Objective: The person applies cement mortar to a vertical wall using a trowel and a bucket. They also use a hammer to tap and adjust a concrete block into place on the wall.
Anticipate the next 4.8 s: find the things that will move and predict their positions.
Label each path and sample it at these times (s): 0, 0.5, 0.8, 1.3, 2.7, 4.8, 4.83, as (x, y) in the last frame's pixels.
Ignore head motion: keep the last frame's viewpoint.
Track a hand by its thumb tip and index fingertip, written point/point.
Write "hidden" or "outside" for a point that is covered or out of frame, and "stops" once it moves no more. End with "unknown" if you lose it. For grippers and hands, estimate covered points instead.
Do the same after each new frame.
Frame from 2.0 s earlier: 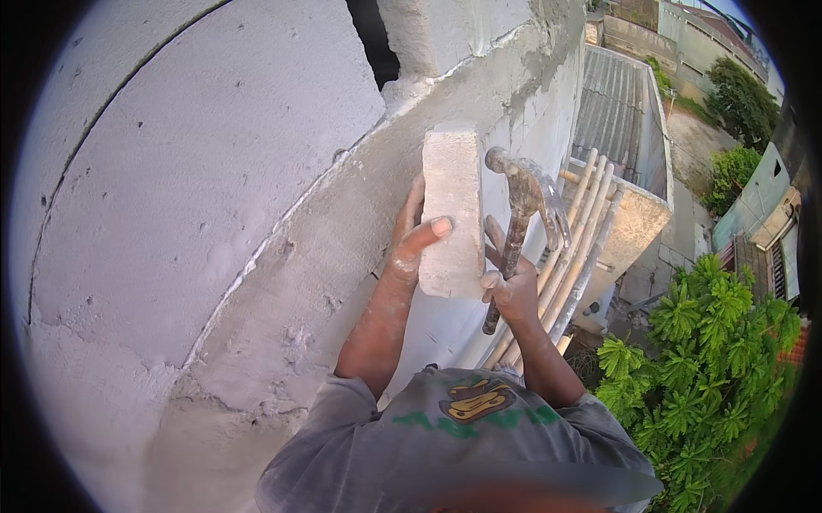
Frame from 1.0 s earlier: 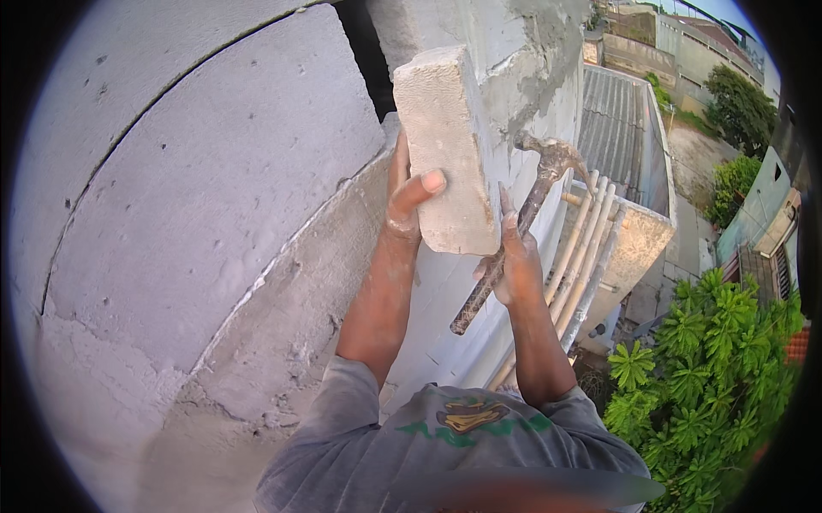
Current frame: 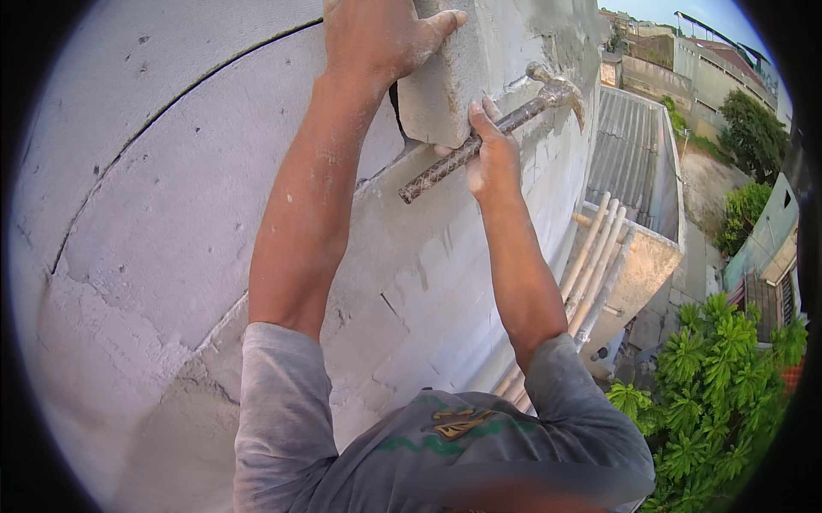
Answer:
light grey concrete block: (443, 67) (435, 67) (438, 69) (451, 74) (456, 82) (437, 55) (438, 50)
claw hammer: (509, 124) (502, 125) (505, 130) (506, 132) (604, 117) (554, 151) (549, 134)
left hand: (444, 15)/outside (430, 18)/outside (428, 18)/outside (439, 23)/outside (451, 49)/outside (443, 80)/(404, 35) (444, 77)/(405, 32)
right hand: (473, 106)/(477, 99) (466, 109)/(474, 103) (468, 110)/(475, 104) (467, 115)/(478, 110) (615, 127)/(571, 128) (541, 144)/(503, 170) (539, 134)/(502, 162)

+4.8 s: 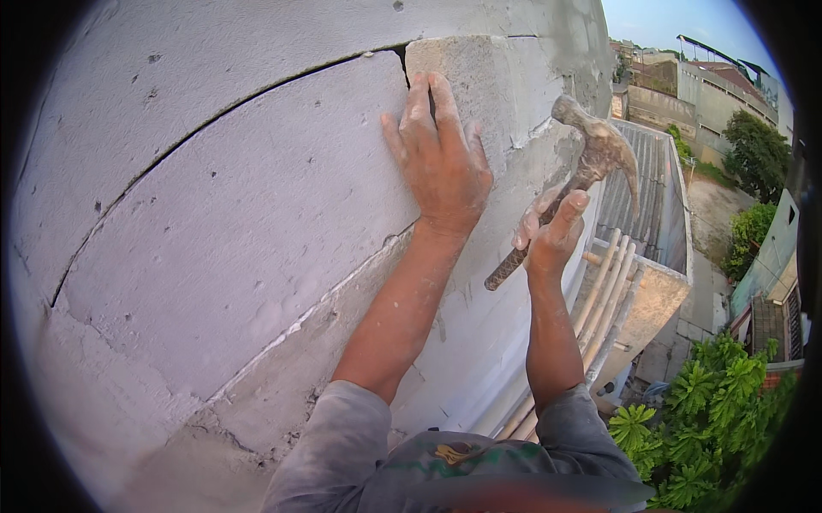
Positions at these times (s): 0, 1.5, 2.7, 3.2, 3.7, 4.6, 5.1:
light grey concrete block: (467, 100) (456, 110) (469, 129) (459, 130) (466, 123) (466, 118) (454, 128)
claw hammer: (574, 190) (569, 196) (517, 218) (495, 236) (511, 215) (510, 218) (491, 243)
left hand: (472, 128)/(436, 80) (461, 132)/(438, 87) (443, 70)/(427, 35) (441, 76)/(426, 40) (437, 85)/(430, 40) (435, 73)/(427, 34) (435, 78)/(423, 38)
right hand: (565, 191)/(526, 218) (582, 197)/(545, 224) (513, 226)/(497, 249) (491, 237)/(484, 252) (510, 218)/(496, 245) (507, 224)/(493, 239) (488, 249)/(479, 266)

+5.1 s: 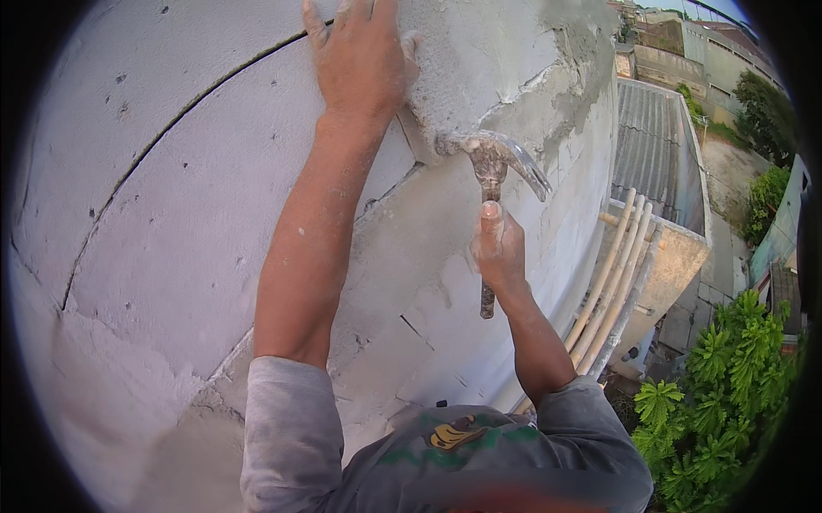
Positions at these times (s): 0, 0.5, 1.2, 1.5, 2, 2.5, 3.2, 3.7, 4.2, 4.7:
light grey concrete block: (433, 80) (433, 71) (437, 69) (428, 74) (434, 70) (442, 63) (426, 71) stops
claw hammer: (491, 198) (509, 186) (558, 156) (510, 157) (535, 128) (523, 59) (522, 148) (555, 193) (570, 194) (555, 176)
left hand: (405, 33)/outside (406, 32)/outside (406, 32)/outside (402, 41)/(384, 6) (411, 38)/outside (399, 26)/outside (383, 20)/(378, 4) (391, 17)/(384, 4) unknown
right hand: (486, 204)/(481, 222) (503, 195)/(489, 218) (555, 160)/(514, 179) (514, 165)/(496, 198) (538, 134)/(506, 168) (516, 59)/(490, 95) (516, 158)/(490, 183) (542, 193)/(503, 214) (577, 195)/(530, 213) (554, 179)/(515, 200)

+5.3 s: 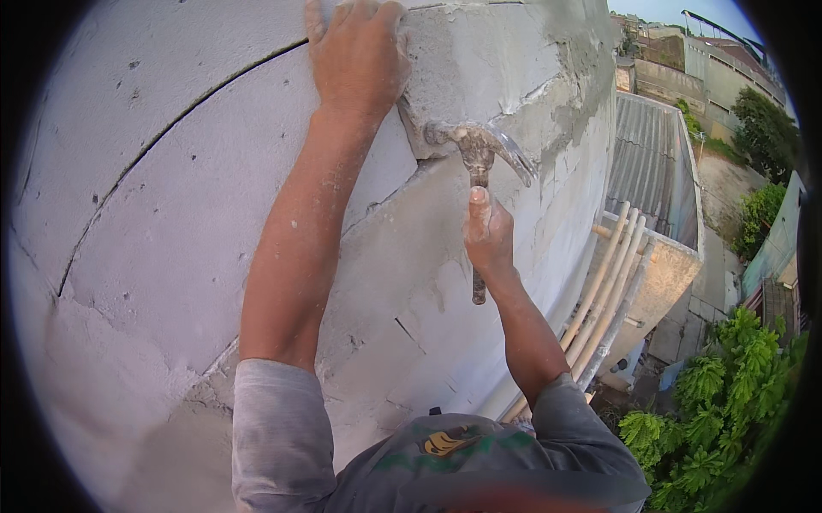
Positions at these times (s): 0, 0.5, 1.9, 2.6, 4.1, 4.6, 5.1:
claw hammer: (479, 186) (472, 138) (472, 58) (508, 80) (540, 168) (496, 101) (483, 68)
right hand: (474, 191)/(468, 210) (466, 147)/(465, 167) (465, 62)/(462, 94) (506, 79)/(484, 116) (539, 170)/(508, 198) (488, 101)/(477, 124) (477, 66)/(470, 105)

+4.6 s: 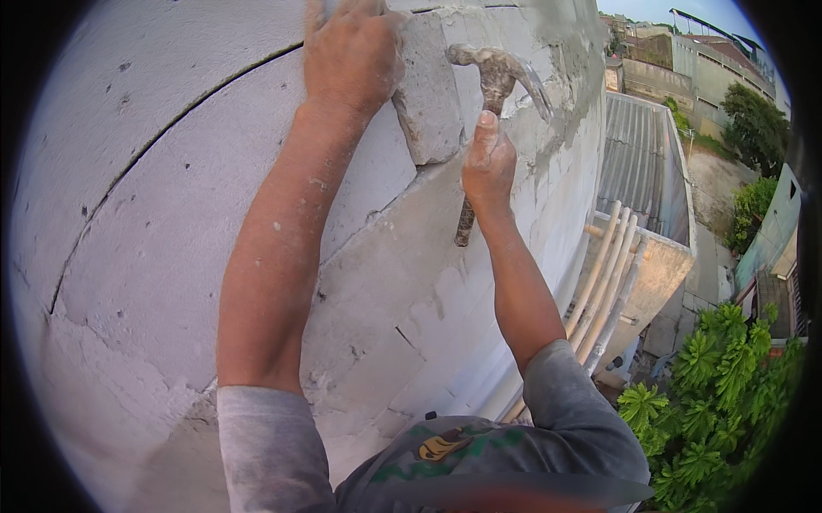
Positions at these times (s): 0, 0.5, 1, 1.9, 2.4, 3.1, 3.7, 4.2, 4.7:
claw hammer: (489, 113) (477, 81) (514, 69) (450, 104) (452, 101) (545, 132) (480, 80) (478, 171) (494, 157)
left hand: (389, 35)/(396, 26) (390, 42)/(388, 22) (391, 40)/(393, 18) (370, 21)/(383, 17) (367, 27)/(371, 16) (372, 25)/(370, 12) (379, 23)/(377, 6) stops
right hand: (482, 114)/(470, 137) (471, 79)/(463, 118) (503, 71)/(479, 102) (445, 102)/(442, 123) (449, 103)/(447, 141) (549, 132)/(505, 170) (475, 77)/(468, 121) (478, 175)/(463, 207) (488, 163)/(467, 196)

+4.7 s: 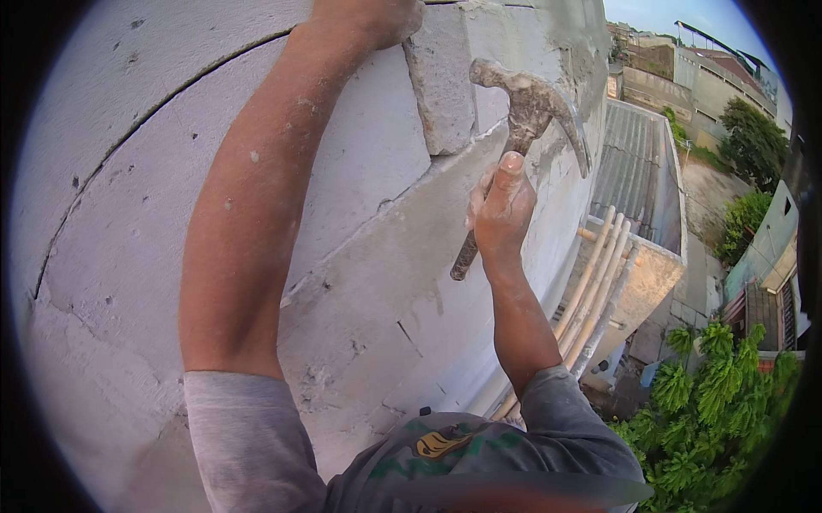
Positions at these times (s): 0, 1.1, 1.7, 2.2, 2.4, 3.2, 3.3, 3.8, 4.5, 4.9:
claw hammer: (514, 151) (476, 83) (518, 73) (530, 74) (463, 73) (467, 99) (477, 110) (518, 133) (494, 181) (488, 178)
left hand: (406, 4)/outside (399, 10)/outside (400, 13)/outside outside outside (412, 6)/outside stops
right hand: (509, 156)/(482, 188) (480, 83)/(456, 120) (509, 70)/(480, 110) (507, 70)/(476, 105) (459, 68)/(448, 114) (467, 104)/(456, 131) (478, 112)/(460, 142) (505, 138)/(477, 166) (491, 184)/(475, 206) (489, 180)/(473, 202)

